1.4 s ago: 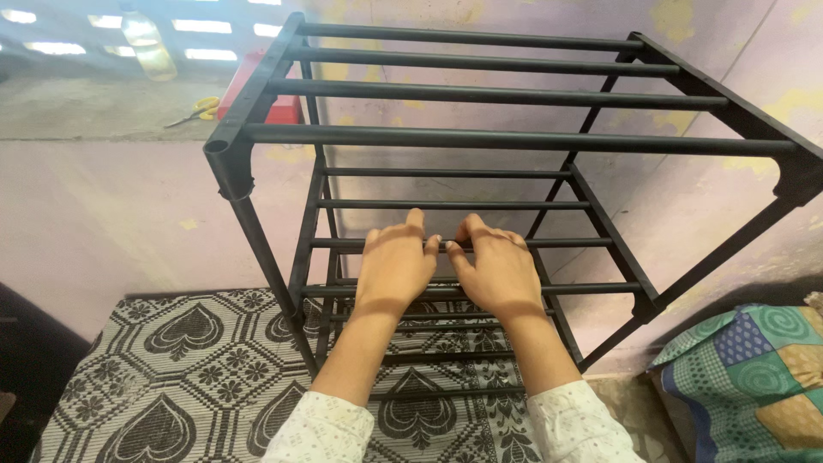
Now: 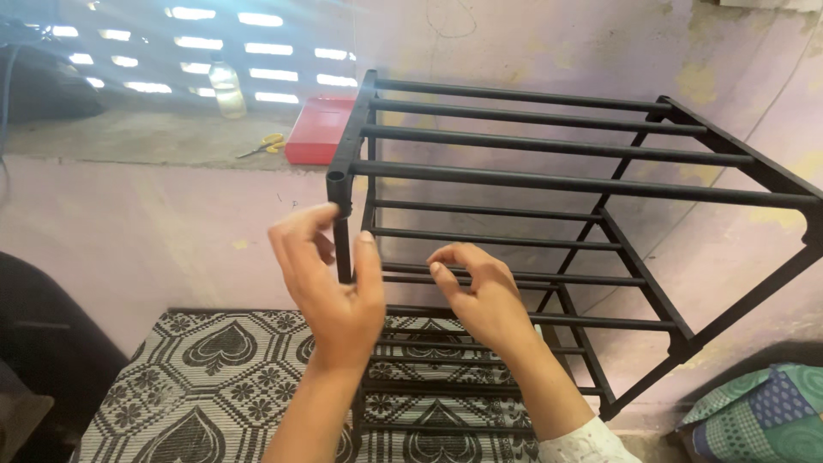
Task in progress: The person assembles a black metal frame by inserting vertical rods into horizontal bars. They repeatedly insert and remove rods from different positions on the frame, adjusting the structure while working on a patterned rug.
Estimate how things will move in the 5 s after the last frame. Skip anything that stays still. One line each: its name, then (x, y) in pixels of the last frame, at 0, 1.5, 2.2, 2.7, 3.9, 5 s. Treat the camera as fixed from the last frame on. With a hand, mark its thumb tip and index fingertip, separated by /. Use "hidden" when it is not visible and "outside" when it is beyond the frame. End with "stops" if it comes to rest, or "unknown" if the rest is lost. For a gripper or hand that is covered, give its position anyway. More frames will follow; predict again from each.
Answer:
black barred shelf panel: (566, 141) (578, 134) (589, 125) (585, 125) (638, 124) (493, 129)
black rod: (342, 251) hidden hidden (364, 226) hidden hidden
black rod: (752, 298) (752, 298) (752, 298) (752, 298) (735, 312) (778, 294)
left hand: (360, 237)/(334, 215) (386, 213)/(381, 189) (393, 213)/(387, 189) (386, 216)/(383, 206) outside/(810, 167) (650, 136)/(591, 124)
right hand: (434, 265)/(433, 259) (370, 189)/(352, 194) (371, 179)/(351, 194) (377, 178)/(349, 180) (814, 236)/(747, 249) (664, 145)/(645, 139)

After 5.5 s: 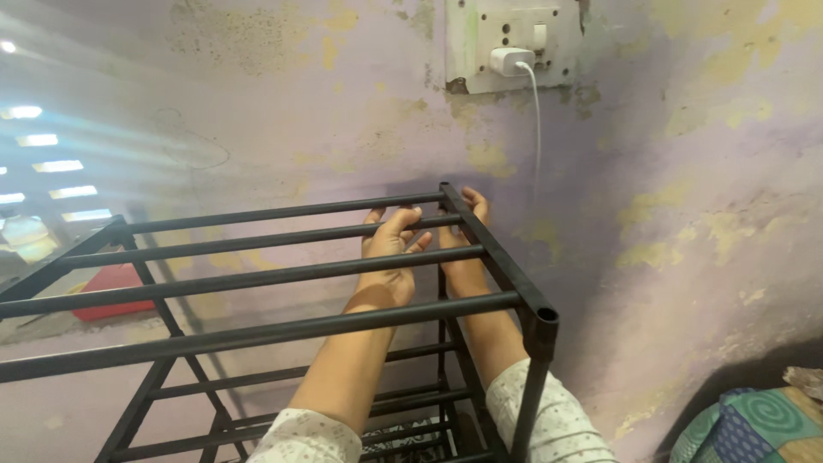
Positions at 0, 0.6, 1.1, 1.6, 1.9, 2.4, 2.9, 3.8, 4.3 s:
black barred shelf panel: (283, 257) (283, 259) (251, 268) (251, 268) (251, 268) (304, 279) (295, 272) (326, 267) (318, 266)
left hand: (415, 213)/(384, 199) (418, 203)/(387, 202) (417, 267)/(370, 231) outside (10, 277)/(38, 251) (126, 244)/(131, 257) (119, 239)/(126, 250) (166, 219)/(178, 227) (161, 219)/(172, 229)
right hand: (440, 199)/(435, 208) (446, 201)/(439, 228) (501, 253)/(517, 216) (255, 354)/(245, 343) (173, 269)/(184, 250) (197, 266)/(195, 270) (174, 261)/(172, 265) (161, 267)/(159, 270) (160, 275)/(158, 278)

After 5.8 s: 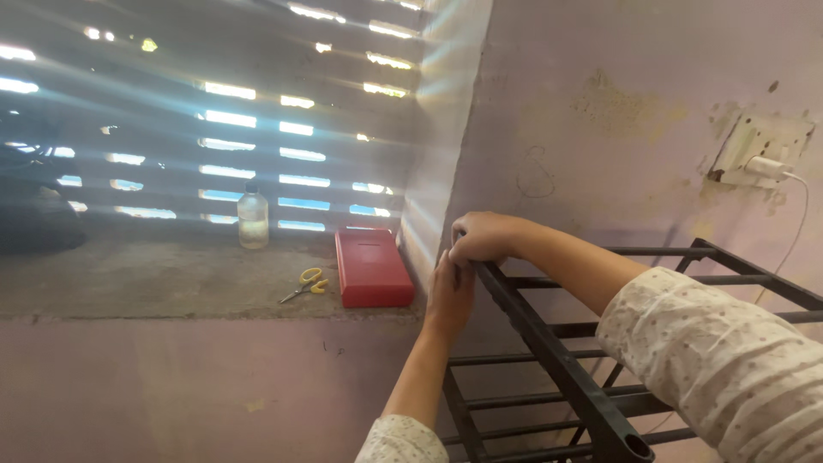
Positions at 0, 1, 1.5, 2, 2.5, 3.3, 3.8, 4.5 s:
black barred shelf panel: (592, 328) (595, 331) (599, 336) (620, 329) (622, 329) (627, 335) (633, 331) (740, 387)
black rod: (451, 277) hidden hidden hidden hidden hidden hidden (432, 270)
left hand: (465, 262)/(463, 262) (469, 254)/(470, 263) (470, 253)/(471, 262) (479, 249)/(476, 257) (483, 242)/(484, 251) (486, 231)/(486, 241) (484, 230)/(483, 237) (449, 252)/(421, 234)
right hand: (460, 262)/(460, 250) (456, 265)/(460, 256) (464, 261)/(462, 255) (473, 258)/(466, 248) (476, 250)/(470, 243) (485, 234)/(478, 236) (483, 226)/(479, 232) (614, 144)/(614, 143)

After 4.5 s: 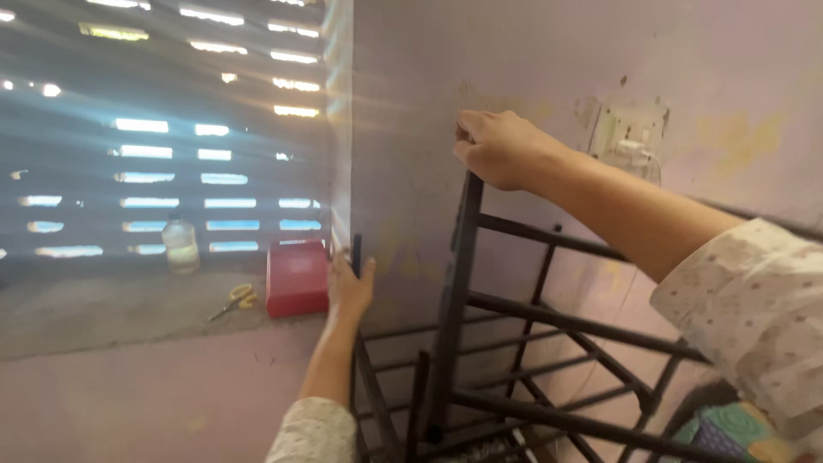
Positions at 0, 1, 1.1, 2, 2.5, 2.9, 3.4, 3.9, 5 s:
black barred shelf panel: (604, 328) outside outside outside stops
black rod: (418, 405) (418, 405) (418, 405) (418, 405) (418, 405) (390, 372) (386, 382) (445, 353) outside
left hand: (370, 258)/(344, 245) outside outside outside (398, 459)/(367, 428) (406, 455)/(396, 451) (402, 459)/outside outside outside
right hand: (460, 142)/(465, 141) (272, 412)/(288, 334) outside/(291, 405) outside (470, 462)/(452, 450) (446, 442)/(421, 421) (395, 411)/(377, 406) (446, 380)/(429, 382) outside

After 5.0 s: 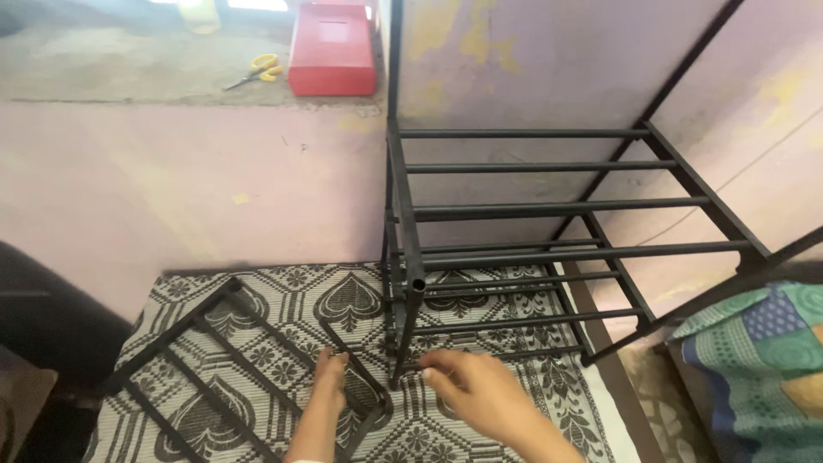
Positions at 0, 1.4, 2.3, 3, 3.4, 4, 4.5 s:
black rod: (797, 247) (819, 184) outside (565, 370) (478, 421) hidden hidden
black rod: (395, 58) (395, 58) (395, 58) (395, 58) (395, 58) (395, 58) (376, 61)
left hand: (346, 354)/(328, 346) (734, 267)/(715, 231) (734, 292)/(712, 240) (606, 291)/(615, 253) (553, 300)/(560, 270) (398, 156)/(367, 128) (391, 176)/(369, 124)
right hand: (428, 374)/(424, 361) (780, 218)/(753, 219) outside/(801, 216) (592, 404)/(578, 384) (508, 433)/(495, 413) (410, 136)/(408, 122) (371, 113)/(379, 104)

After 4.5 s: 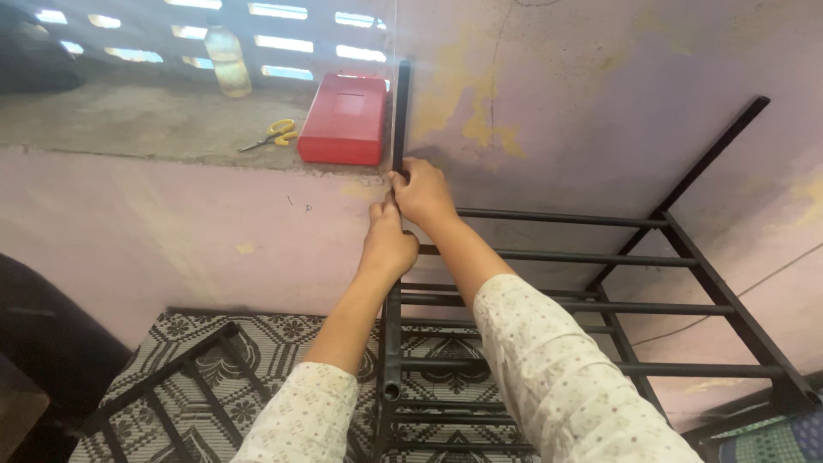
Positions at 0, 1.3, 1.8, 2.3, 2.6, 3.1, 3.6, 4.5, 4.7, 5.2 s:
black rod: (401, 129) (409, 128) (413, 126) (449, 54) (363, 90) (281, 347) (342, 415) hidden hidden hidden
left hand: (404, 238)/(388, 185) (412, 228)/(404, 182) (427, 231)/(403, 185) (414, 231)/(394, 187) (406, 210)/(392, 184) (282, 336)/(288, 323) (330, 415)/(309, 411) (742, 363)/(707, 313) (801, 398)/(740, 330) (763, 450)/(702, 401)
right hand: (391, 175)/(400, 166) (399, 159)/(397, 168) (403, 158)/(398, 158) (424, 107)/(418, 117) (354, 122)/(356, 125) (278, 336)/(289, 303) (377, 376)/(372, 354) outside (735, 220)/(721, 209) (676, 214)/(666, 205)

